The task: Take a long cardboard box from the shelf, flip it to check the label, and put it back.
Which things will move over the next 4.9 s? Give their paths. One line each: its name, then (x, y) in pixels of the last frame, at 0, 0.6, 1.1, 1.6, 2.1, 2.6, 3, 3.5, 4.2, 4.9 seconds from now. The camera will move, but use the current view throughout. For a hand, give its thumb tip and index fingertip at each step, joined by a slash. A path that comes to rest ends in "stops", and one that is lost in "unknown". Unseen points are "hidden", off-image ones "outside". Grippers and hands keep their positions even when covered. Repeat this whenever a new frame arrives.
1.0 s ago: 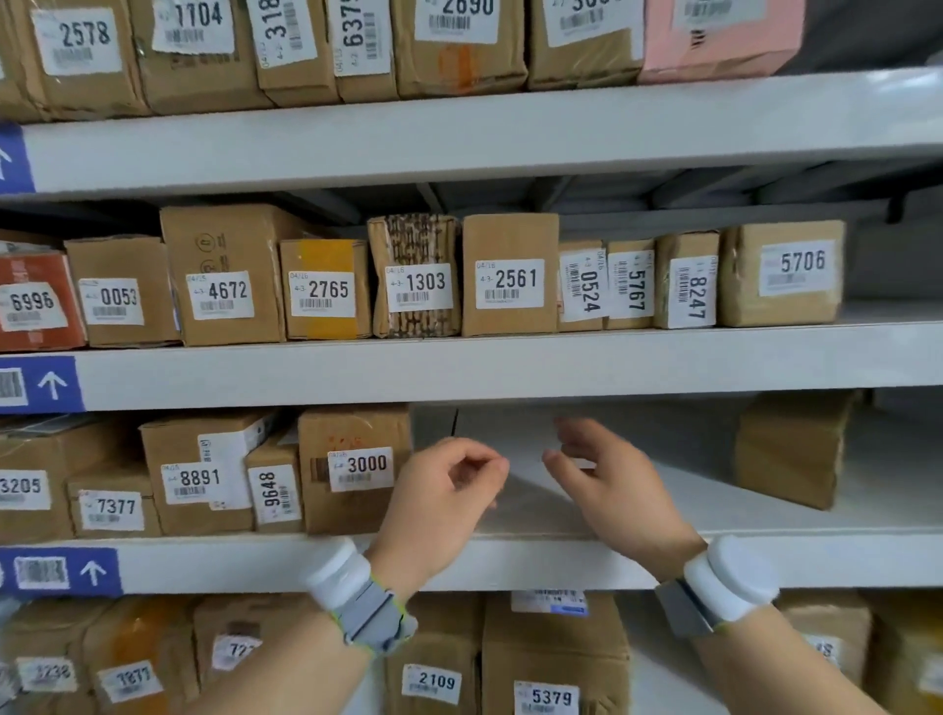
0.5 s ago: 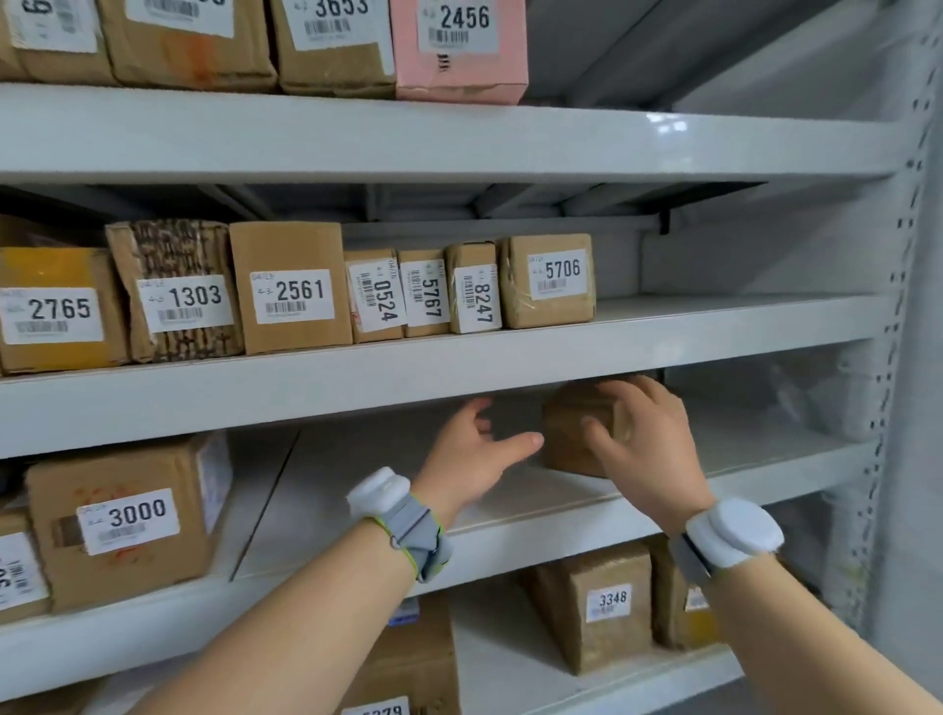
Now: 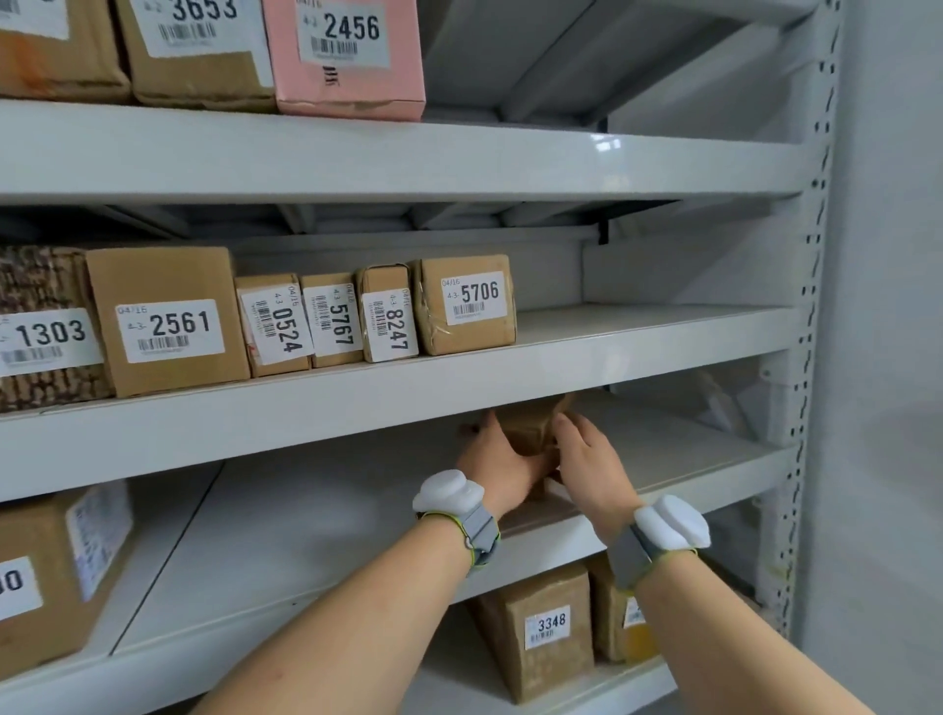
long brown cardboard box labeled 9263: (528, 435) (445, 467) (303, 559) (158, 625) (135, 612) (185, 602) (187, 612) (147, 625) (172, 637) (172, 611)
left hand: (563, 447)/(510, 411) (388, 489)/(375, 434) (151, 622)/(169, 481) outside outside outside/(54, 586) outside/(25, 555) outside/(22, 620) outside/(3, 553) outside/(59, 637)
right hand: (558, 413)/(538, 427) (547, 441)/(573, 417) (402, 510)/(397, 489) (321, 574)/(316, 525) (282, 622)/(295, 534) (333, 601)/(354, 521) (347, 593)/(333, 543) (289, 634)/(296, 578) (354, 595)/(358, 527) (305, 651)/(315, 633)

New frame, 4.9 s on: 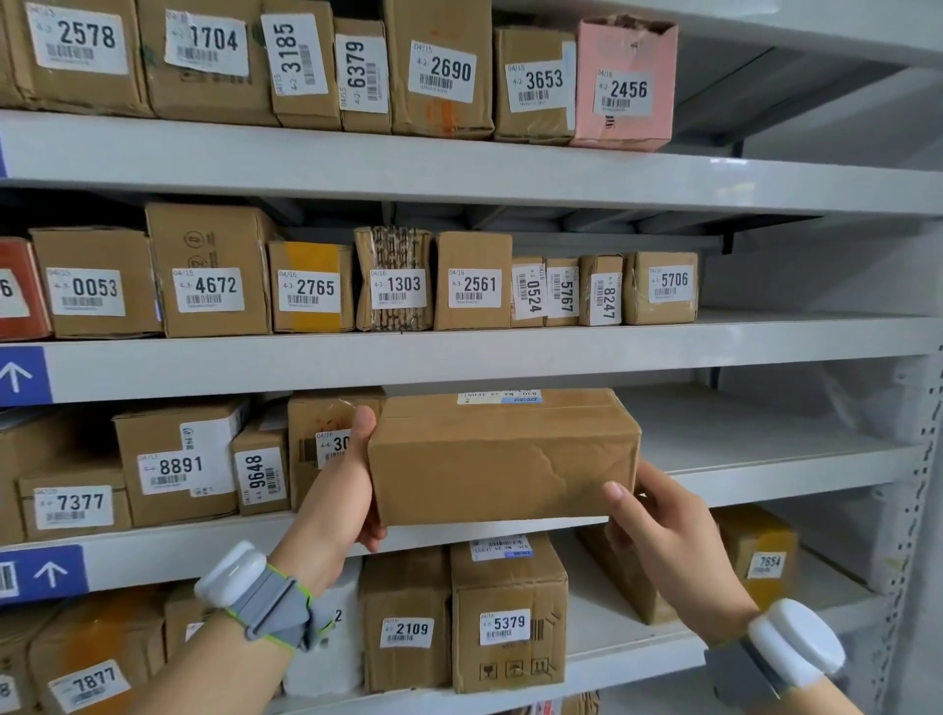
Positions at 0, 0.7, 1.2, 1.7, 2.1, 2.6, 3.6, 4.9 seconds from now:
long brown cardboard box labeled 9263: (504, 457) (534, 453) (569, 461) (551, 457) (546, 439) (539, 440) (522, 460) (481, 460)
left hand: (369, 407)/(421, 469) (420, 412)/(419, 479) (541, 451)/(521, 468) (519, 432)/(491, 472) (425, 418)/(434, 390) (471, 452)/(461, 416) (476, 443)/(510, 443) (449, 437)/(462, 420)
right hand: (604, 485)/(596, 482) (622, 451)/(607, 480) (552, 454)/(536, 457) (572, 445)/(544, 456) (626, 435)/(615, 449) (643, 437)/(633, 425) (532, 487)/(548, 416) (520, 465)/(487, 475)

